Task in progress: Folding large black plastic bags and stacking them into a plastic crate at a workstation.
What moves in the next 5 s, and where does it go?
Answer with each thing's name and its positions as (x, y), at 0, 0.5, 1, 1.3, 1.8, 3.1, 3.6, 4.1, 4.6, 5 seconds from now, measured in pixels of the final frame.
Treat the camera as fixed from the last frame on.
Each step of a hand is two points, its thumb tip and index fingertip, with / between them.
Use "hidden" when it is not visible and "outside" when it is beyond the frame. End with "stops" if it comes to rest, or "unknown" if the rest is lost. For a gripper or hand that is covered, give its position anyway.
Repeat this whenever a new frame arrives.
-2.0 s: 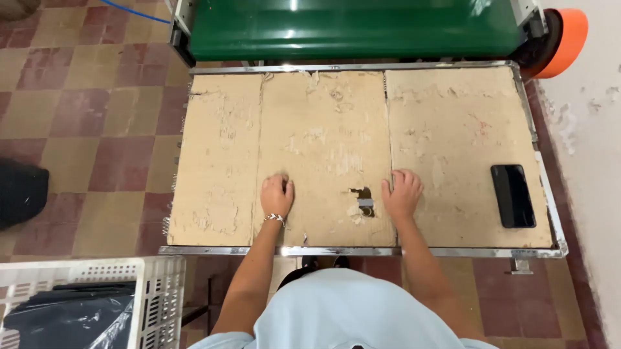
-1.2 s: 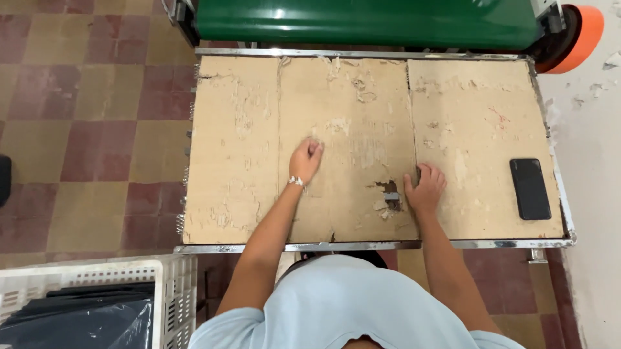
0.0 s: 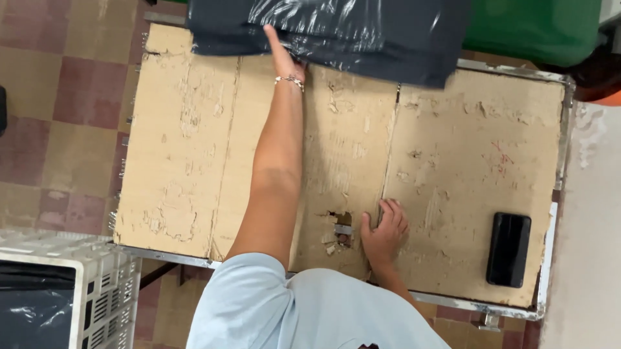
large black plastic bag: (325, 34) (291, 151) (256, 326) (283, 302) (299, 166) (295, 190) (289, 166) (303, 148) stops
left hand: (265, 26)/(283, 29) (215, 217)/(222, 213) outside outside/(130, 346) (209, 99)/(172, 61) (194, 224)/(177, 219) (302, 192)/(290, 159) (282, 107)/(268, 77) (287, 98)/(271, 72) (277, 106)/(264, 78)
right hand: (366, 214)/(381, 203) (433, 158)/(417, 147) outside/(437, 348) (452, 327)/(444, 319) (448, 144)/(448, 130) (386, 255)/(395, 250) (386, 106)/(407, 73) (364, 85)/(374, 62) (428, 51)/(454, 47) (426, 59)/(449, 41)

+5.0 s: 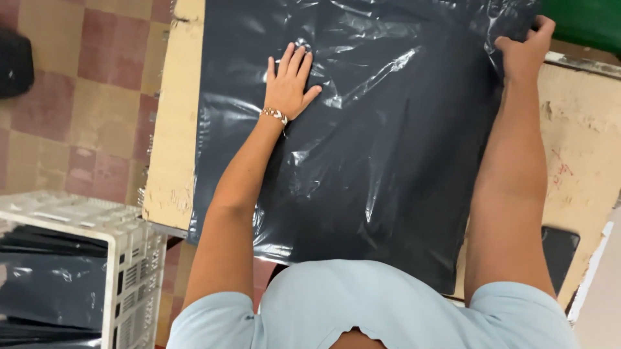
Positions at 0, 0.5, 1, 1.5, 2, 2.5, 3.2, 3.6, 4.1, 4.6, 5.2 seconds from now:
large black plastic bag: (344, 131) (341, 162) (332, 170) (328, 162) (339, 170) (329, 178) (330, 209) (335, 208) (342, 205) (346, 210) (348, 237)
left hand: (322, 85)/(310, 52) (252, 97)/(244, 65) (185, 77)/(177, 72) (320, 109)/(316, 75) (232, 78)/(231, 62) (194, 122)/(188, 122) (273, 244)/(268, 222) (279, 229)/(264, 196) (335, 201)/(334, 170) (238, 206)/(216, 173) (292, 265)/(286, 256)
right hand: (497, 39)/(532, 18) (488, 139)/(495, 132) (494, 148)/(475, 142) (345, 112)/(362, 79) (458, 115)/(461, 108) unknown

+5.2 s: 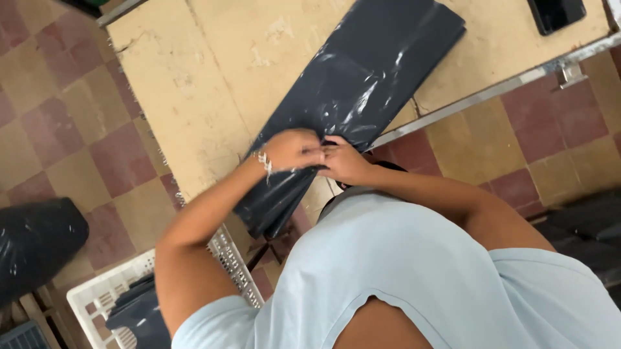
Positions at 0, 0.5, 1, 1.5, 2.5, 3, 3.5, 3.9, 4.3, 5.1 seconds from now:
large black plastic bag: (349, 97) (388, 65) (393, 56) (389, 60) (160, 335) (172, 304) (171, 306) (169, 310) (162, 318) (151, 305)
left hand: (321, 155)/(313, 156) (319, 92)/(314, 104) (327, 78)/(320, 92) (363, 31)/(353, 17) outside outside (124, 302)/(120, 319) (132, 299)/(120, 328) (128, 307)/(119, 332) (185, 258)/(171, 253)
right hand: (314, 171)/(315, 161) (398, 121)/(397, 110) (410, 111)/(409, 119) (430, 88)/(437, 81) (109, 315)/(120, 302) (140, 285)/(148, 277) (199, 306)/(171, 293) (203, 307)/(183, 290) (189, 311)/(183, 299) (256, 169)/(257, 166)

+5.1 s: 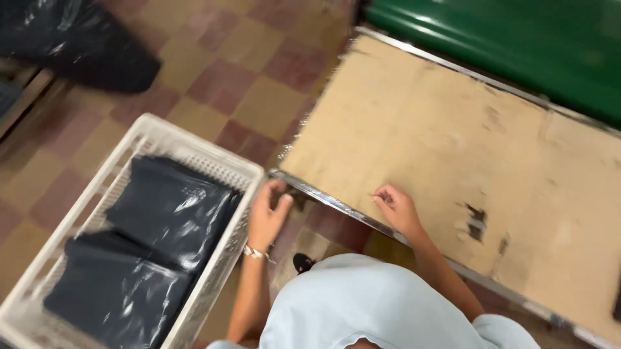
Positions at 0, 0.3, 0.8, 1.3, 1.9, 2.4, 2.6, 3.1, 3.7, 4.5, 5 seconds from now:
large black plastic bag: hidden hidden hidden hidden hidden hidden hidden hidden hidden (503, 57) (487, 103)
left hand: (289, 196)/(282, 182) (384, 238)/(381, 223) (436, 235)/(431, 224) (421, 203)/(420, 194) (416, 163)/(414, 160) (417, 165)/(412, 165) (418, 164)/(413, 164) (424, 157)/(418, 159) (463, 91)/(461, 100) (468, 47)/(461, 63) (469, 99)/(464, 102)
right hand: (374, 198)/(376, 197) (439, 207)/(439, 207) (491, 207)/(512, 200) (482, 212)/(503, 200) (491, 210)/(508, 200) (497, 211)/(508, 205) (497, 211)/(507, 205) (493, 212)/(507, 205) (491, 212)/(510, 205) (493, 211)/(513, 202) (572, 195)/(547, 185)

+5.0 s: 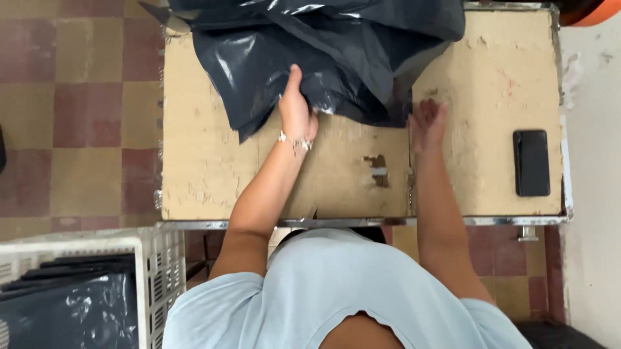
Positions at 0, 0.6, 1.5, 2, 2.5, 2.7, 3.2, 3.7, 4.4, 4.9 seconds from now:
large black plastic bag: (320, 58) (338, 146) (352, 199) (334, 196) (334, 226) (336, 234) (330, 230) (335, 188) (341, 213) (342, 79)
left hand: (296, 66)/(300, 64) (284, 208)/(290, 208) (358, 163)/(352, 142) (325, 244)/(333, 245) (273, 265)/(281, 248) (278, 250)/(285, 243) (276, 270)/(279, 266) (205, 208)/(205, 206) (131, 237)/(128, 235) (216, 124)/(198, 118)
right hand: (449, 105)/(429, 97) (422, 134)/(420, 130) (462, 214)/(461, 205) (452, 161)/(429, 157) (451, 205)/(438, 200) (452, 213)/(448, 207) (472, 213)/(464, 204) (429, 199)/(446, 194) (532, 231)/(538, 226) (471, 126)/(483, 127)

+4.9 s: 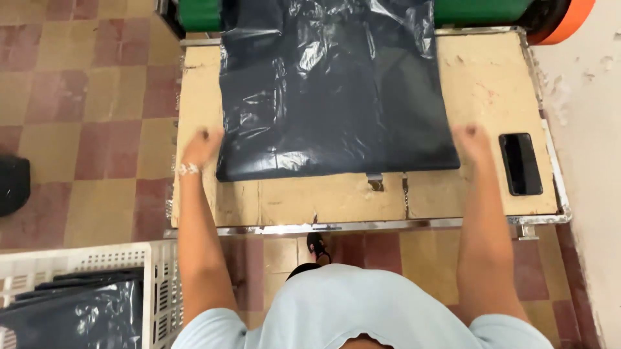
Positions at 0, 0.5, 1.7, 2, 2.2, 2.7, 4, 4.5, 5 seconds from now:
large black plastic bag: (332, 89) (337, 100) (333, 100) (335, 95) (335, 94) (336, 108) (336, 119) (335, 134) hidden
left hand: (223, 130)/(207, 129) (229, 159)/(225, 166) (285, 120)/(264, 101) (311, 92)/(303, 68) (315, 79)/(308, 57) (309, 73)/(298, 53) unknown
right hand: (451, 126)/(465, 127) (456, 148)/(462, 150) (400, 105)/(414, 82) (356, 96)/(359, 71) (357, 69)/(370, 43) (411, 30)/(432, 33) (371, 56)/(372, 49) (406, 65)/(410, 49) unknown

